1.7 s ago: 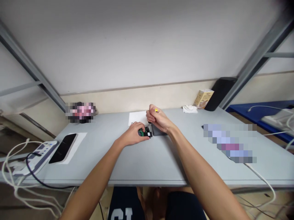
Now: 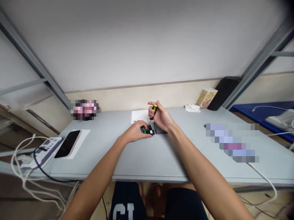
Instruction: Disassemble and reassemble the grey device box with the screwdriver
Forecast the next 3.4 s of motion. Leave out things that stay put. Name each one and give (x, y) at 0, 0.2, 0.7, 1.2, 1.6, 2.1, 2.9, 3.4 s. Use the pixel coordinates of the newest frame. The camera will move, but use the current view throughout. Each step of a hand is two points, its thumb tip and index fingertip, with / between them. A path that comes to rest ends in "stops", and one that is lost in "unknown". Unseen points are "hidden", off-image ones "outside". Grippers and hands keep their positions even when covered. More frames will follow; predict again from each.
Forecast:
right hand: (156, 100)/(152, 106) (152, 105)/(155, 108) (153, 104)/(156, 107) (156, 104)/(157, 106) (158, 102)/(156, 104) (159, 101)/(156, 104) (155, 107)/(157, 109) (155, 104)/(156, 108)

